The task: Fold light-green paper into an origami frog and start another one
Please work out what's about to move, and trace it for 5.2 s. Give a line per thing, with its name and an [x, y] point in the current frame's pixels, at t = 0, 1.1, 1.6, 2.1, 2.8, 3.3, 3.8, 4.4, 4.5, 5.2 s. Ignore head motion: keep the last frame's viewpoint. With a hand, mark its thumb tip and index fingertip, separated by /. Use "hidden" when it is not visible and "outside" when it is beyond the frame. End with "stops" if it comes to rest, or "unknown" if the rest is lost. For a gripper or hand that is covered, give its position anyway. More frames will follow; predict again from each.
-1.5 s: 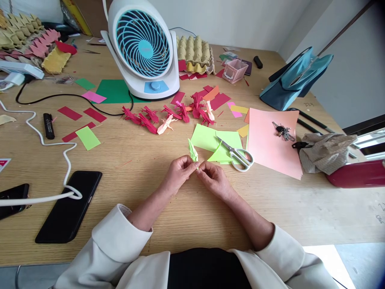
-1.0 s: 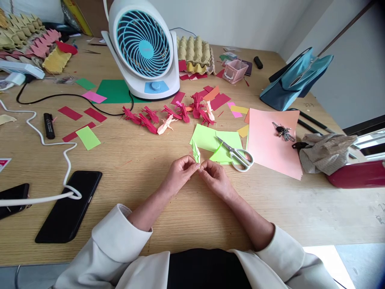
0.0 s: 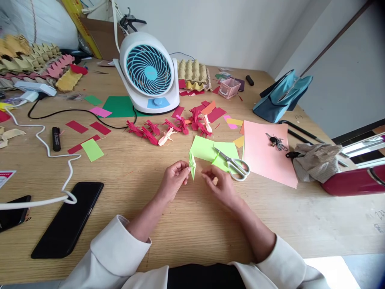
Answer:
light-green origami frog: [192, 165] [179, 155] [174, 154] stops
white-handled scissors: [233, 163] [214, 170] [199, 188] stops
left hand: [193, 168]/[190, 171] [182, 159]/[180, 162] [179, 158]/[177, 161] [180, 160]/[177, 163] [179, 161]/[177, 164] [179, 160]/[177, 163] [179, 160]/[177, 163] [181, 161]/[179, 164] [181, 161]/[178, 164] [178, 157]/[174, 164]
right hand: [204, 175]/[203, 175] [209, 179]/[211, 179] [196, 196]/[199, 200] [195, 197]/[200, 200] [195, 194]/[204, 200] stops

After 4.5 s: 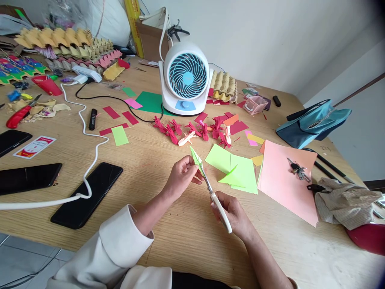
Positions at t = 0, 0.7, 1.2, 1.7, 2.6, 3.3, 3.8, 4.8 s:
light-green origami frog: [197, 159] [195, 158] [194, 159] [195, 160] [205, 169] [217, 188] [216, 187] [209, 192]
white-handled scissors: [214, 196] [213, 196] [212, 196] [213, 195] [253, 178] [257, 181] stops
left hand: [201, 166]/[197, 168] [200, 161]/[194, 167] [199, 161]/[194, 167] [199, 161]/[193, 165] [208, 171]/[203, 171] [218, 190]/[213, 192] [214, 191]/[208, 195] [205, 194]/[204, 195]
right hand: [209, 203]/[217, 211] [207, 203]/[216, 211] [207, 201]/[218, 211] [208, 201]/[215, 210] [257, 186]/[258, 183] [217, 188]/[219, 191] [219, 187]/[220, 189] [215, 194]/[215, 196]

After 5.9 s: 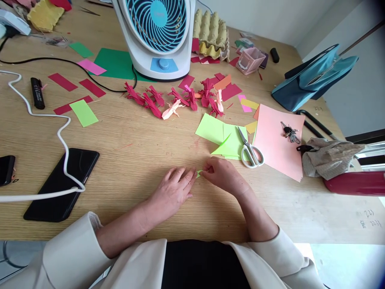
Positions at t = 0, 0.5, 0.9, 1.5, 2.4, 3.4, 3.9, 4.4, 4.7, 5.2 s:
right hand: [203, 172]/[208, 174] [203, 172]/[208, 174] [201, 172]/[208, 174] [203, 173]/[203, 176] [201, 173]/[201, 176] [199, 173]/[200, 177] [199, 178]/[199, 181] [202, 186]/[196, 182] stops

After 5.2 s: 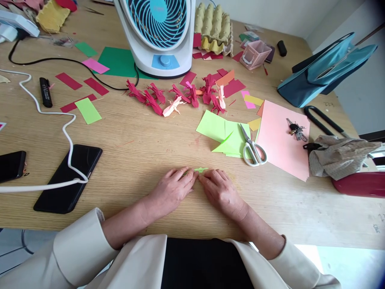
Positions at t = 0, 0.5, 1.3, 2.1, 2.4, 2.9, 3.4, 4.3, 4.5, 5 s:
light-green origami frog: [200, 170] [200, 171] [200, 179] stops
left hand: [191, 186]/[198, 174] [193, 186]/[197, 174] [191, 190]/[199, 185] [190, 191]/[199, 185] [192, 173]/[196, 171] [194, 169]/[193, 171] [197, 171]/[196, 174] [194, 179]/[195, 181] [190, 181]/[196, 179] [190, 184]/[197, 180]
right hand: [204, 184]/[198, 180] [208, 189]/[202, 183] [211, 178]/[204, 171] [207, 189]/[197, 182] stops

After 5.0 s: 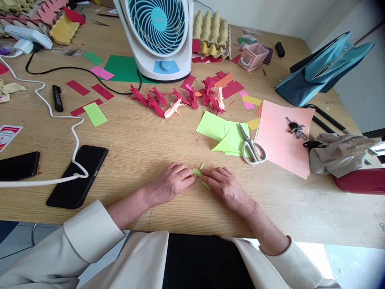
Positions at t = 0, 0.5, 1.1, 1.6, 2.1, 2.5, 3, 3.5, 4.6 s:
light-green origami frog: [199, 174] [200, 176] [200, 176] [200, 176] [202, 177] [209, 182] [214, 186] stops
left hand: [190, 181]/[197, 178] [189, 182]/[197, 178] [189, 183]/[199, 178] [193, 183]/[198, 179] [195, 177]/[199, 177] [197, 183]/[205, 183] [200, 185]/[208, 188] [200, 184]/[207, 188] [202, 183]/[209, 186]
right hand: [207, 185]/[197, 178] [210, 181]/[203, 180] [211, 181]/[202, 180] [211, 182]/[200, 180] [205, 178]/[205, 179] [215, 179]/[212, 186] [218, 183]/[215, 189] [218, 183]/[217, 190] [217, 180]/[216, 187]

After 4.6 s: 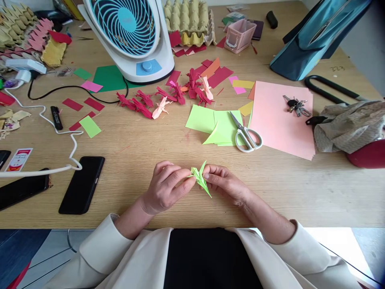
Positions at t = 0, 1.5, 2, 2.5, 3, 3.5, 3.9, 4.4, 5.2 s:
light-green origami frog: [200, 178] [201, 169] [200, 169] [203, 167] [202, 166] [202, 167] [200, 167] [197, 165] [198, 169]
left hand: [188, 179]/[196, 180] [196, 170]/[195, 171] [197, 168]/[193, 174] [201, 167]/[200, 172] [200, 169]/[201, 168] [202, 170]/[196, 173] [200, 167]/[191, 173] [199, 163]/[194, 169] [199, 165]/[194, 168]
right hand: [203, 174]/[205, 181] [201, 172]/[204, 174] [202, 173]/[204, 176] [202, 170]/[206, 174] [202, 172]/[207, 174] [199, 174]/[206, 176] [202, 170]/[203, 172] [198, 171]/[199, 173] [201, 168]/[206, 178]

